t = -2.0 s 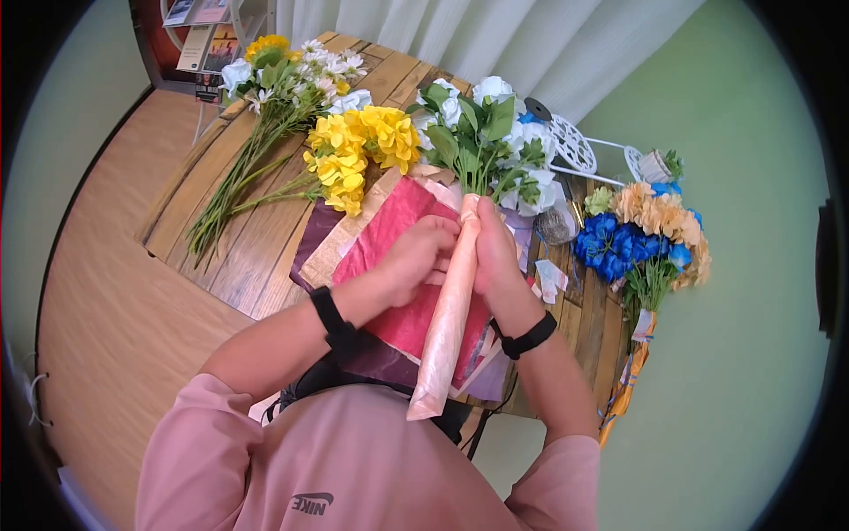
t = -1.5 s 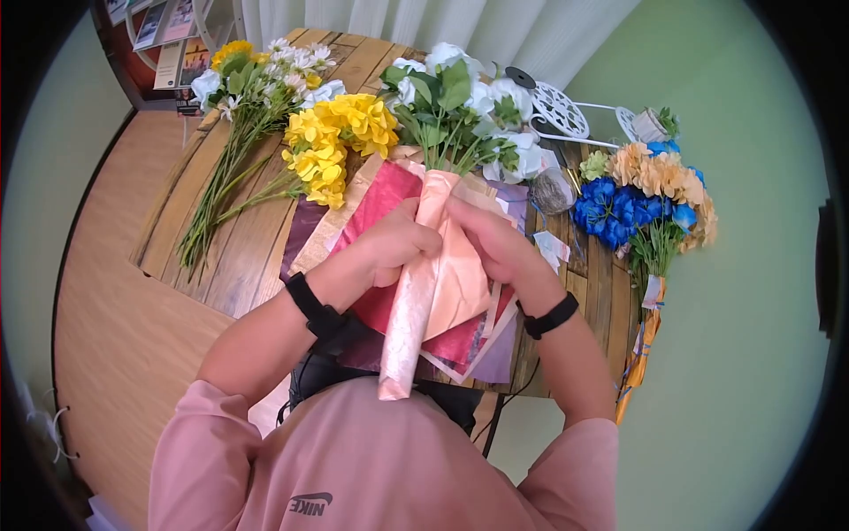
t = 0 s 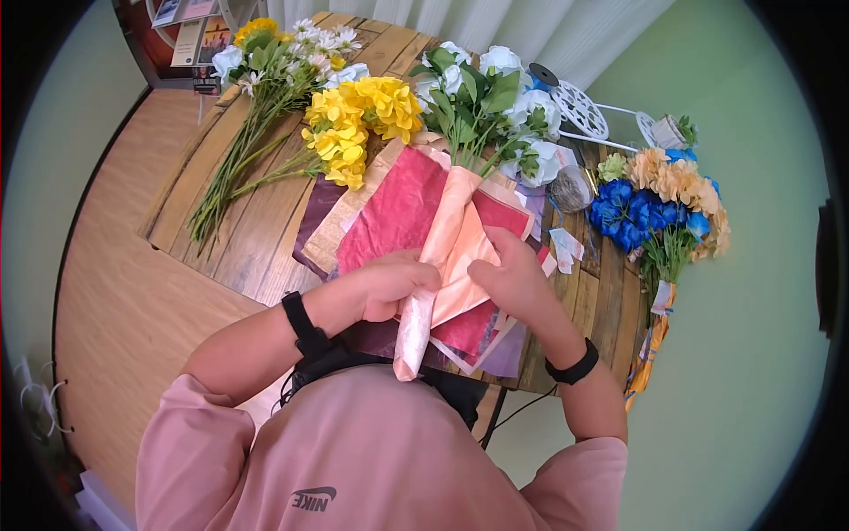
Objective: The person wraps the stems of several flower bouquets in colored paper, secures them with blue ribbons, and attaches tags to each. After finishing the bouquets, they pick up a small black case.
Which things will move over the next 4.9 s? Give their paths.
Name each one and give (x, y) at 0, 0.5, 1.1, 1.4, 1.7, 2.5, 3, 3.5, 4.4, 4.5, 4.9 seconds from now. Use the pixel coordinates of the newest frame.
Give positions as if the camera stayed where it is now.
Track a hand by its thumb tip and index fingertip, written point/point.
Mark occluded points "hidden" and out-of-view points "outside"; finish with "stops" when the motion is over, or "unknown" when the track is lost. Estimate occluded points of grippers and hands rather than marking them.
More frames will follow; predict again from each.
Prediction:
white rose bouquet: (480, 119) (483, 121) (484, 112) (481, 115) (482, 114) (482, 112) (484, 109) (487, 114) (508, 112) (518, 103) (509, 108)
peach wrapping paper: (440, 267) (443, 272) (439, 257) (429, 257) (414, 250) (411, 248) (417, 246) (424, 254) (436, 238) (439, 237) (427, 248)
left hand: (437, 288)/(451, 271) (461, 287)/(461, 251) (450, 285)/(445, 257) (420, 285)/(406, 279) (397, 267)/(395, 280) (404, 242)/(389, 234) (433, 261)/(425, 256) (443, 278)/(441, 278) (453, 239)/(442, 265) (459, 238)/(443, 266) (445, 254)/(428, 278)
right hand: (474, 263)/(480, 227) (454, 241)/(457, 205) (453, 212)/(444, 211) (437, 206)/(432, 205) (430, 199)/(424, 200) (428, 193)/(422, 195) (430, 184)/(420, 196) (440, 180)/(433, 186) (471, 161)/(455, 167) (482, 156)/(460, 158) (473, 149)/(462, 145)

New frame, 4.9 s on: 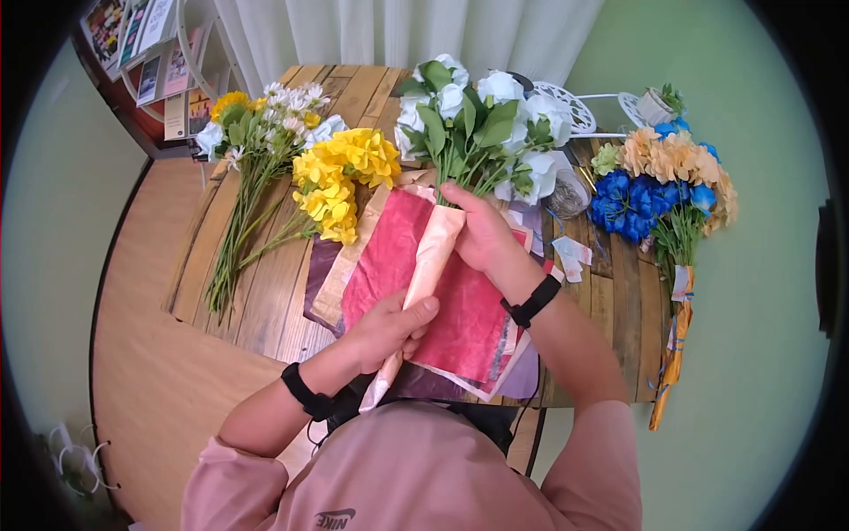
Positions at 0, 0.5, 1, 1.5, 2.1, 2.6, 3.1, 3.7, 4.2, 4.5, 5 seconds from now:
white rose bouquet: (472, 135) (457, 154) (464, 152) (465, 151) (465, 146) (464, 147) (478, 155) (490, 138) (486, 135) (488, 137) (461, 141)
peach wrapping paper: (419, 292) (420, 284) (425, 303) (415, 301) (422, 300) (417, 302) (419, 293) (420, 269) (416, 266) (422, 274) (414, 288)
thin blue ribbon: hidden hidden hidden hidden hidden hidden hidden (600, 249) (608, 253) (658, 242) (496, 299)
left hand: (435, 297)/(425, 321) (442, 283)/(432, 304) (431, 370)/(422, 382) (403, 293)/(391, 280) (429, 292)/(424, 288) (403, 268)/(416, 273) (421, 275)/(433, 295) (413, 253)/(430, 272) (407, 251)/(427, 270) (419, 251)/(435, 271) (415, 252)/(436, 266)
right hand: (448, 184)/(438, 182) (474, 186)/(433, 204) (433, 211)/(431, 227) (430, 210)/(421, 220) (440, 203)/(423, 225) (436, 205)/(423, 229) (510, 257)/(502, 264) (600, 247)/(605, 246) (610, 260)/(611, 267) (687, 262)/(684, 268) (551, 326)/(555, 325)

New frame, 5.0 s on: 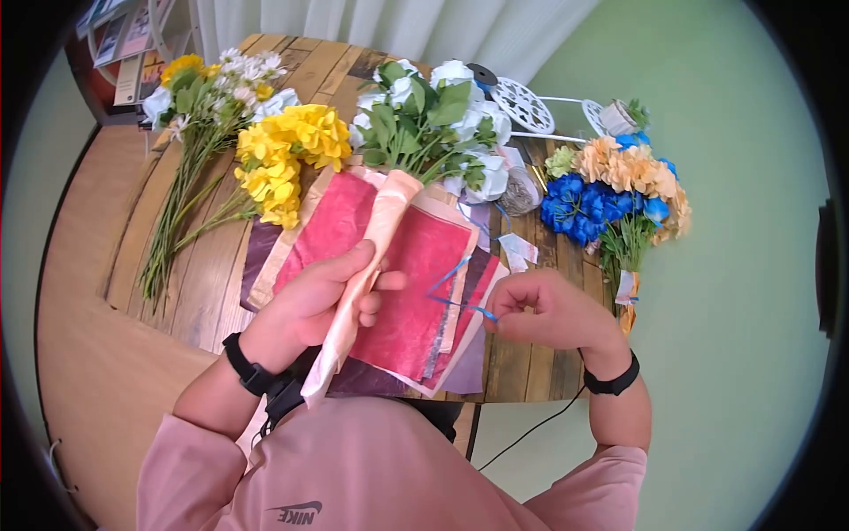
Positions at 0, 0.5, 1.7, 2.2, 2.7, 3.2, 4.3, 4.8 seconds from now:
white rose bouquet: (424, 129) (426, 134) (415, 135) (416, 134) (421, 145) stops
peach wrapping paper: (359, 281) (370, 288) (357, 287) (370, 290) (371, 302) (368, 307) (376, 316) (376, 316)
thin blue ribbon: (447, 297) (402, 291) (361, 295) (381, 295) (372, 311) (370, 315) (384, 306) (387, 300)
left hand: (363, 243)/(385, 258) (375, 262)/(389, 286) (356, 279)/(378, 290) (371, 272)/(403, 288) (364, 280)/(372, 301) (374, 293)/(366, 279) (430, 289)/(424, 276) (427, 265)/(420, 253)
right hand: (504, 328)/(508, 327) (461, 280)/(457, 283) (400, 236)/(396, 245) (343, 256)/(332, 281) (385, 313)/(386, 304) (387, 310)/(390, 300) (395, 299)/(398, 288) (402, 295)/(395, 292)

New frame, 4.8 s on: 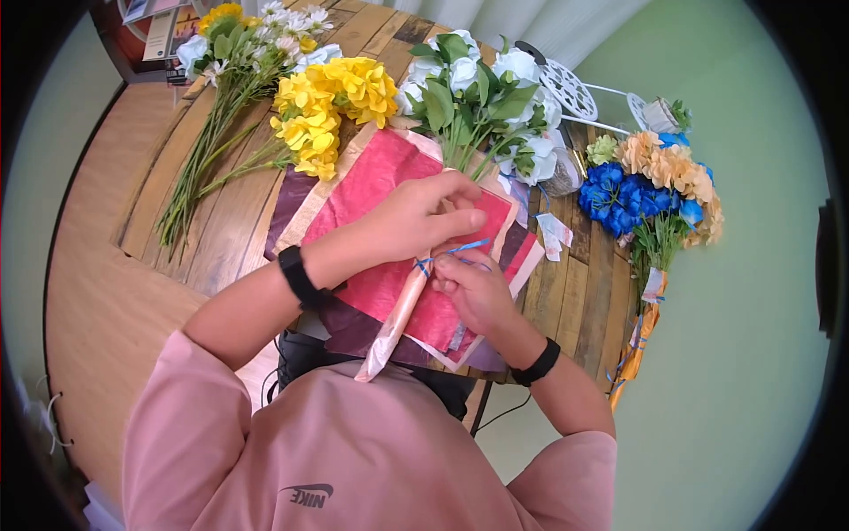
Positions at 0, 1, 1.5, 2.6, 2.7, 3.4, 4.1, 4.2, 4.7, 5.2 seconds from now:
thin blue ribbon: (426, 263) (447, 256) (421, 269) stops
left hand: (473, 230)/(467, 217) (439, 260)/(435, 255) (436, 245)/(438, 259) (417, 258)/(420, 251) (421, 262)/(426, 255) (400, 262)/(396, 259) (420, 247)/(414, 249) (425, 252)/(421, 249) (425, 268)/(428, 264) (424, 260)/(427, 258)
right hand: (440, 259)/(433, 256) (454, 255)/(450, 234) (450, 253)/(446, 246) (444, 238)/(437, 254) (439, 238)/(435, 256) (455, 255)/(450, 268) (458, 259)/(461, 268) (458, 262)/(459, 266) (436, 254)/(434, 239) (440, 261)/(439, 259)

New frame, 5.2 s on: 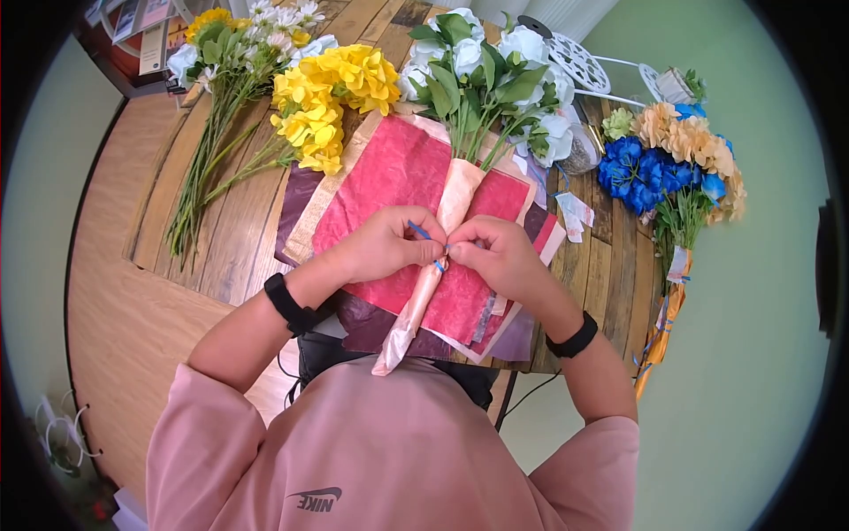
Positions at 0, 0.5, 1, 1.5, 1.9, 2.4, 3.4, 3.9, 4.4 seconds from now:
left hand: (440, 250)/(442, 248) (439, 249)/(445, 246) (433, 249)/(439, 245) (433, 254)/(439, 251) (433, 247)/(440, 245) (432, 262)/(441, 256) (433, 233)/(435, 231) (435, 248)/(426, 226) (433, 255)/(425, 235)
right hand: (456, 251)/(455, 248) (456, 270)/(449, 259) (444, 260)/(443, 247) (443, 258)/(448, 252) (442, 256)/(444, 249) (446, 253)/(443, 252) (449, 249)/(452, 247) (445, 258)/(444, 248) (450, 251)/(449, 244)

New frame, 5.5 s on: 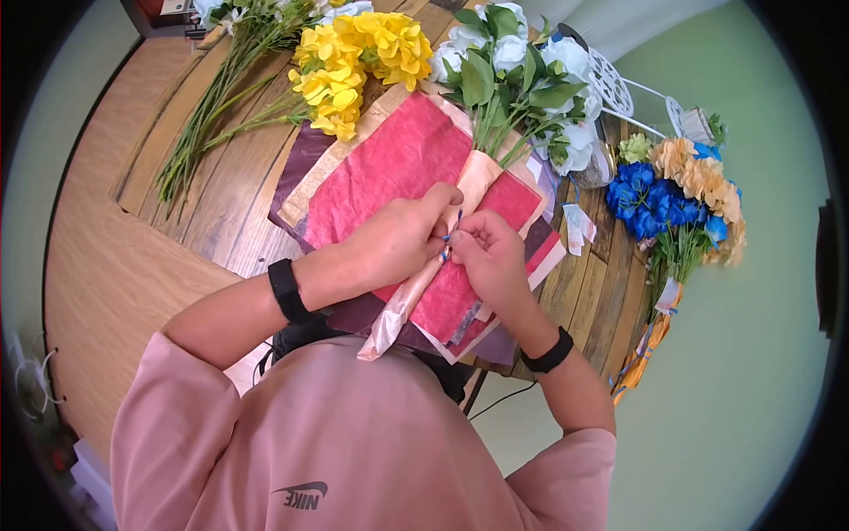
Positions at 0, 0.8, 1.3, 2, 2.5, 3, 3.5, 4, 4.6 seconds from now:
left hand: (438, 244)/(454, 201) (437, 241)/(437, 217) (435, 238)/(431, 216) (436, 249)/(428, 242) (434, 259)/(423, 250) (439, 255)/(428, 248) stops

